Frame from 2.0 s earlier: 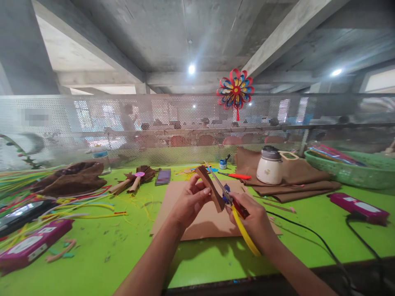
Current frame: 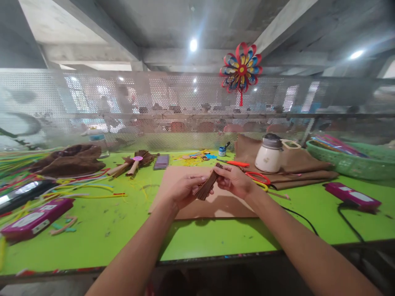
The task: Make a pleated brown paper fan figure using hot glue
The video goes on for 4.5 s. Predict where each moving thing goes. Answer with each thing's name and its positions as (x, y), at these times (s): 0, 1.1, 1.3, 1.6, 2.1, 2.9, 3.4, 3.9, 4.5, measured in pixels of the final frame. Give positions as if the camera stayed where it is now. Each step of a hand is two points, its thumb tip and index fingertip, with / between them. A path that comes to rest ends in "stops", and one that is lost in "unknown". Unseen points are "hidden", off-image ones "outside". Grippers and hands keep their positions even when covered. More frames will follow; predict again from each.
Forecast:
pleated brown paper fan: (209, 183) (211, 183) (212, 183) (207, 184) (206, 167) (198, 168) (195, 166) (198, 164) (203, 162)
left hand: (207, 179)/(213, 182) (210, 181)/(214, 188) (209, 181)/(213, 190) (194, 166)/(214, 183) (186, 163)/(203, 169) (209, 178)/(213, 177) (209, 177)/(214, 178) (212, 180)/(217, 181) (212, 178)/(216, 181)
right hand: (216, 170)/(216, 174) (222, 187)/(214, 167) (221, 184)/(216, 174) (221, 182)/(218, 178) (218, 175)/(218, 175) (210, 181)/(210, 185) stops

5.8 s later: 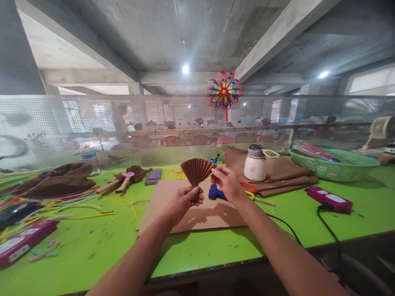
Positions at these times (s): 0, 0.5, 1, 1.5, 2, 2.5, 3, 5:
pleated brown paper fan: (196, 172) (199, 175) (200, 177) (207, 185) (207, 191) (206, 186) (204, 186) (181, 188)
left hand: (200, 189)/(203, 195) (202, 193)/(205, 200) (202, 194)/(205, 203) (210, 202)/(204, 213) (205, 204)/(198, 212) (206, 194)/(207, 205) (204, 192)/(208, 198) (182, 190)/(185, 192)
right hand: (213, 170)/(214, 175) (211, 172)/(210, 174) (202, 180)/(202, 183) (207, 178)/(208, 177) (209, 183)/(209, 180) (210, 186)/(205, 177) (210, 184)/(204, 173) (191, 159)/(192, 159)

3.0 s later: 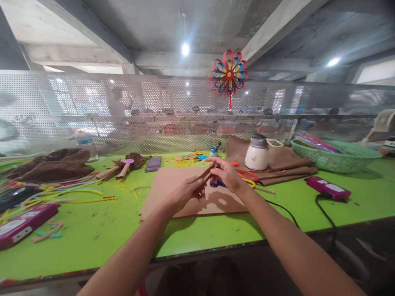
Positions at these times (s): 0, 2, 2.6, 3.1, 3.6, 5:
pleated brown paper fan: (206, 173) (181, 176) (179, 169) (154, 158) (193, 163) (210, 176)
thin yellow string: hidden (191, 158) (186, 202) (189, 216) (187, 198) hidden
left hand: (206, 179)/(209, 186) (183, 177)/(186, 180) (180, 171)/(183, 171) (156, 160)/(160, 159) (193, 172)/(195, 171) (210, 178)/(205, 193)
right hand: (212, 172)/(206, 161) (191, 147)/(192, 147) (195, 202)/(193, 204) (194, 216)/(193, 218) (202, 207)/(201, 210) (217, 168)/(218, 171)

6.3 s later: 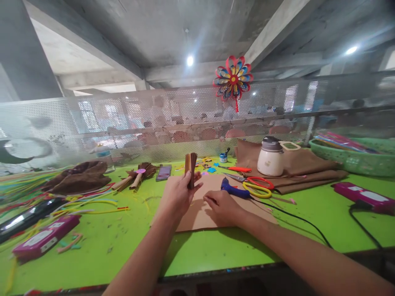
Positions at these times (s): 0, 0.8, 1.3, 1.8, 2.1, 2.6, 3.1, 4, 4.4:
pleated brown paper fan: (191, 169) (198, 174) (200, 178) (192, 177) (193, 177) (196, 177) stops
blue hot glue gun: (233, 190) (233, 190) (228, 188) (227, 185) (231, 165) (222, 175) stops
thin yellow string: (199, 211) (187, 230) (189, 227) (189, 220) (191, 218) (193, 222) stops
left hand: (192, 173)/(196, 175) (200, 180)/(202, 186) (201, 182)/(202, 189) (196, 181)/(197, 185) (197, 182)/(198, 183) (200, 183)/(202, 184) stops
right hand: (206, 200)/(208, 206) (205, 206)/(206, 209) (233, 190)/(233, 190) (230, 192)/(229, 188) (230, 167)/(229, 174) (222, 177)/(220, 187) (224, 175)/(223, 186) stops

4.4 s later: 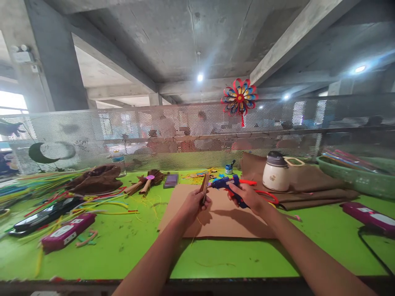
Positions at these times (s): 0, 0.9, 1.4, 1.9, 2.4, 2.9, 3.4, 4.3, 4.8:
right hand: (229, 184)/(229, 194) (233, 181)/(232, 191) (231, 183)/(232, 192) (228, 186)/(227, 194) (229, 184)/(228, 192) (229, 185)/(228, 192) (233, 180)/(232, 187) stops

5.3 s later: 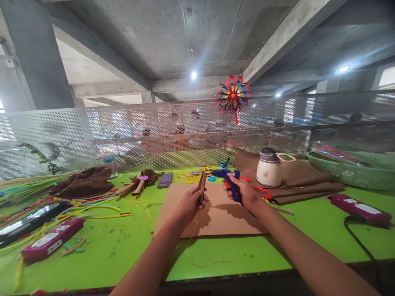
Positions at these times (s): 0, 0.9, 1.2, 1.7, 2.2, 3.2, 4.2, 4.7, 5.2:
pleated brown paper fan: (202, 184) (202, 185) (203, 185) (201, 184) (199, 183) (200, 184) (198, 184) (201, 182) (214, 184)
blue hot glue gun: (229, 178) (229, 177) (232, 176) (228, 181) (224, 185) (224, 184) (234, 177) (215, 189) hidden
thin yellow string: (194, 229) (194, 229) (194, 229) (195, 229) (193, 230) (193, 232) (193, 231) (192, 233) (193, 237)
left hand: (205, 192)/(207, 194) (205, 192)/(208, 194) (205, 193)/(208, 194) (204, 192)/(206, 192) (200, 191)/(203, 191) (202, 193)/(205, 192) (201, 193)/(203, 191) (202, 194)/(206, 193) (212, 198)/(215, 201)
right hand: (229, 176)/(228, 184) (229, 176)/(229, 184) (231, 174)/(230, 182) (228, 178)/(226, 186) (225, 183)/(222, 191) (224, 183)/(223, 191) (227, 178)/(231, 184) (215, 189)/(214, 185) (206, 182)/(210, 177)

